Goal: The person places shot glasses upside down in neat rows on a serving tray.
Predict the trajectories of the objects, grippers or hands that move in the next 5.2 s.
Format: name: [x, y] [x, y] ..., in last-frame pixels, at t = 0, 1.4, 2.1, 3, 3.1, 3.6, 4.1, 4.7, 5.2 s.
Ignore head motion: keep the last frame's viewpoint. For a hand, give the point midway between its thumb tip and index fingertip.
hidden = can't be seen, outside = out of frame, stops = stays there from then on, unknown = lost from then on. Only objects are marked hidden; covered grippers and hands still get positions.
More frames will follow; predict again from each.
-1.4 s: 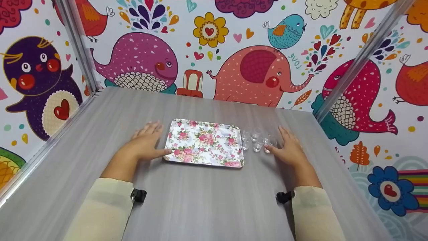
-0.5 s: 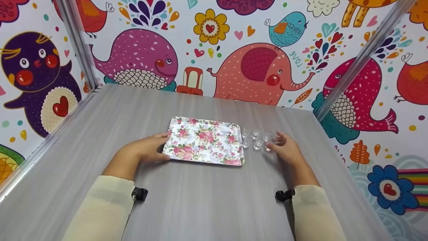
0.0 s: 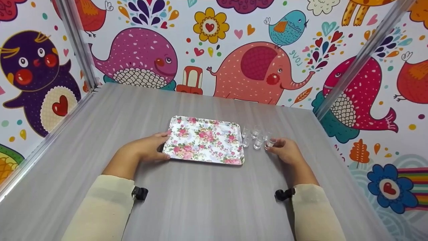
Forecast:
clear shot glass: [270, 144] [258, 131] [219, 124] [183, 127] [181, 129] [184, 134] [180, 143] stops
right hand: [268, 148] [256, 135] [215, 130] [183, 134] [182, 134] [180, 136] [178, 145] [196, 133] [236, 129]

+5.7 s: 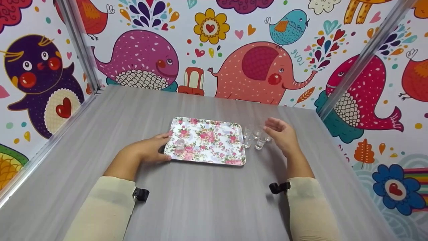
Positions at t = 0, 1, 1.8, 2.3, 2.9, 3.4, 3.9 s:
clear shot glass: [269, 137] [270, 136] [272, 134] [261, 124] [220, 119] [198, 123] [197, 127]
right hand: [265, 126] [269, 139] [273, 132] [260, 125] [218, 126] [196, 129] [195, 131]

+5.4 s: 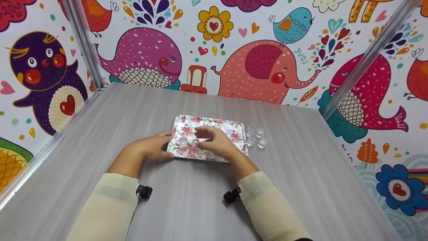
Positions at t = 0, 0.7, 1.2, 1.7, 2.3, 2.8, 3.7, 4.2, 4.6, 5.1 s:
clear shot glass: [262, 143] [262, 143] [262, 143] [262, 143] [262, 142] [263, 141] [257, 130] [232, 125] [218, 125] [216, 130]
right hand: [195, 141] [241, 130] [260, 129] [265, 132] [260, 144] [261, 145] [255, 132] [228, 132] [214, 132] [212, 135]

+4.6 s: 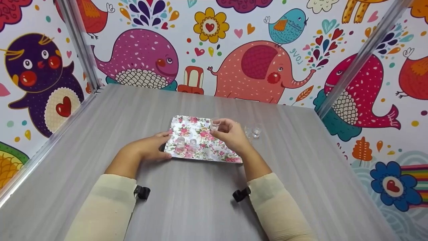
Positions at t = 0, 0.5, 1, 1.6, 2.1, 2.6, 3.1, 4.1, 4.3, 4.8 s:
clear shot glass: [215, 125] [213, 130] [211, 132] [207, 141] [206, 144] stops
right hand: [211, 132] [209, 135] [208, 135] [204, 143] [207, 143] [231, 134] [254, 122] [257, 134] [257, 134] [260, 131]

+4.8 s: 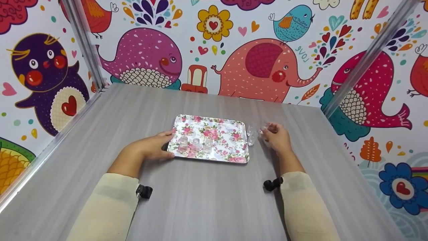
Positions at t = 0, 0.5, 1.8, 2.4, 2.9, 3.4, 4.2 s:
clear shot glass: [263, 129] [262, 122] [229, 125] [226, 132] [226, 138] [221, 145] [221, 146]
right hand: [264, 130] [261, 125] [228, 132] [224, 135] [223, 140] [219, 144] [248, 127]

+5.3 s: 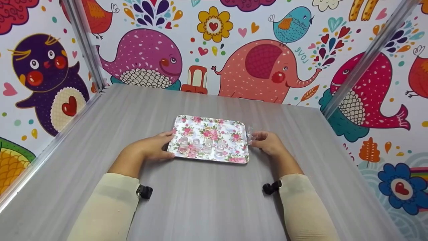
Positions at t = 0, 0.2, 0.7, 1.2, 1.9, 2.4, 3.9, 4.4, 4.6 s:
clear shot glass: [251, 139] [251, 139] [253, 135] [250, 130] [240, 130] [235, 131] [233, 146] stops
right hand: [250, 143] [250, 143] [250, 140] [247, 134] [236, 136] [238, 135] [230, 147] [233, 142] [241, 135]

